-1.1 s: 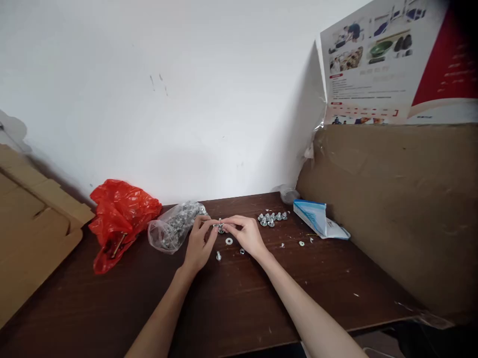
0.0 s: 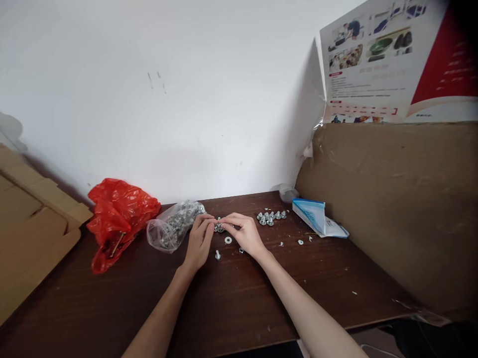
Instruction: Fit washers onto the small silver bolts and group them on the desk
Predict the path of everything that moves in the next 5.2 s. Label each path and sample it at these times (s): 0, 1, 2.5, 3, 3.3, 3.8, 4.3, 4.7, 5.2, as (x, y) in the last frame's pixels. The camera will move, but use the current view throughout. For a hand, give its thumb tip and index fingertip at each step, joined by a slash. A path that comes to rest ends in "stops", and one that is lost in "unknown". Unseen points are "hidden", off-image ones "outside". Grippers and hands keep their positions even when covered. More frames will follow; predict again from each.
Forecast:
silver bolt with washer and nut: (219, 222) (217, 222) (227, 221) (233, 229) hidden hidden hidden hidden (227, 234)
small silver bolt: (217, 256) (217, 256) (217, 256) (217, 256) (219, 254) (207, 224) (209, 226) (209, 222) (219, 231)
flat silver washer: (228, 240) (228, 240) (228, 240) (228, 240) (228, 240) (227, 241) (227, 243) (224, 243) (220, 229)
left hand: (211, 224)/(220, 224) (218, 227)/(216, 223) (213, 226)/(217, 224) (224, 259)/(222, 250) (223, 254)/(222, 253) (209, 221)/(209, 224) (210, 221)/(212, 231) (209, 222)/(214, 219) (223, 232)/(223, 243)
right hand: (221, 224)/(216, 223) (222, 224)/(218, 223) (227, 218)/(227, 220) (235, 225)/(234, 228) (231, 228)/(227, 230) (230, 240)/(225, 239) (231, 243)/(227, 241) (224, 243)/(226, 243) (223, 223)/(221, 221)

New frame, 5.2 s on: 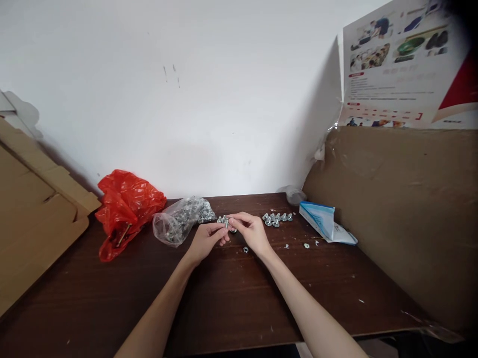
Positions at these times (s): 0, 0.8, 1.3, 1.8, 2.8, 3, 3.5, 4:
left hand: (230, 229)/(229, 239) (225, 222)/(226, 235) (223, 220)/(224, 232) (221, 219)/(224, 220) (228, 224)/(228, 231) (230, 225)/(230, 233) (225, 223)/(226, 223) (224, 223)/(223, 219)

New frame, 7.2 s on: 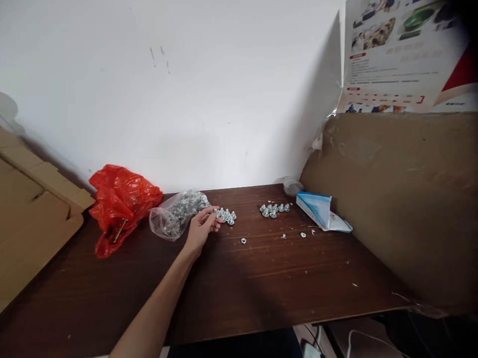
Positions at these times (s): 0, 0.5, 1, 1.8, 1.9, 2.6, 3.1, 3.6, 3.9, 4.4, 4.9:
small silver bolt: (217, 211) (216, 212) (211, 210) (218, 220) (219, 220) (222, 222) (223, 225) stops
flat silver washer: (217, 211) (216, 212) (211, 210) (217, 220) (219, 221) (221, 222) (223, 225) (224, 225) (224, 225) hidden hidden
small silver nut: (243, 241) (243, 241) (243, 241) (232, 227) (225, 218) (224, 222) (225, 225) (225, 225) (225, 225) hidden hidden
left hand: (218, 213)/(219, 208) (218, 212)/(220, 209) (214, 210)/(217, 208) (220, 220)/(224, 219) (221, 221)/(225, 219) (221, 225)/(227, 224) (222, 227)/(227, 222) (224, 227)/(231, 226) (225, 226)/(229, 230) stops

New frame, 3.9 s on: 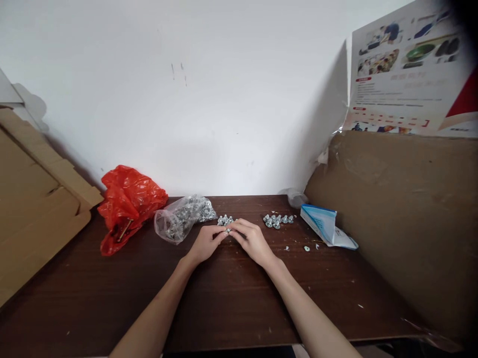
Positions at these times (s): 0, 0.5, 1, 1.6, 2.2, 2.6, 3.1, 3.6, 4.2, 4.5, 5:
left hand: (229, 232)/(232, 237) (230, 235)/(233, 242) (232, 233)/(234, 239) (231, 233)/(232, 239) (231, 234)/(233, 239) (231, 234)/(233, 240) (230, 234)/(230, 243) (230, 234)/(227, 245) (228, 233)/(228, 242) stops
right hand: (230, 231)/(224, 230) (228, 227)/(233, 240) (230, 229)/(233, 236) (230, 231)/(230, 226) (230, 228)/(235, 237) (229, 230)/(231, 233) (228, 232)/(231, 233) (228, 232)/(231, 233) (229, 229)/(232, 235) stops

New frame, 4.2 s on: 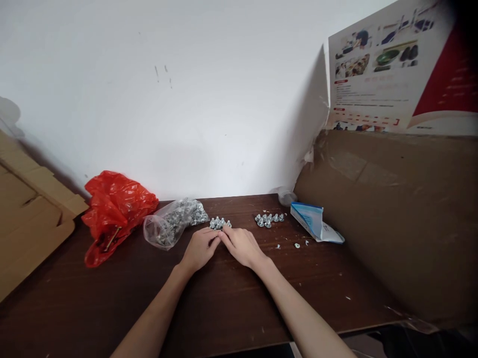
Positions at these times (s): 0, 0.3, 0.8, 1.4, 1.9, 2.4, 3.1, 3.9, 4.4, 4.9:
left hand: (221, 236)/(221, 245) (219, 234)/(222, 240) (220, 237)/(223, 243) (221, 237)/(225, 237) (220, 234)/(223, 236) (219, 234)/(223, 236) (219, 234)/(223, 234) stops

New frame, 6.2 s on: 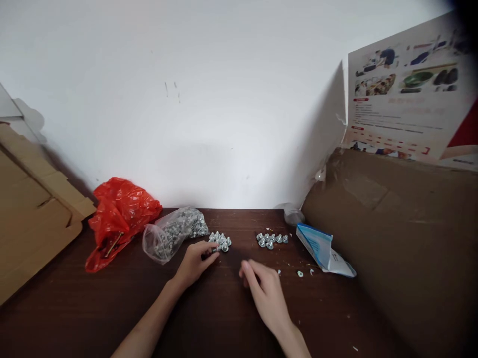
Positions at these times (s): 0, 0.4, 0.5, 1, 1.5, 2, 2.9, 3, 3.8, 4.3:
small silver bolt: (214, 249) (211, 240) (214, 240) (208, 233) (219, 248) (214, 245) (220, 249) stops
flat silver washer: (214, 249) (211, 240) (214, 240) (208, 233) (211, 239) (214, 245) (220, 249) stops
left hand: (217, 252)/(219, 246) (216, 242)/(218, 238) (217, 242)/(220, 238) (208, 235)/(210, 229) (220, 252)/(226, 246) (215, 249)/(219, 243) (218, 252)/(227, 246) (218, 252)/(226, 247) (217, 253)/(224, 244) (218, 250)/(222, 248)

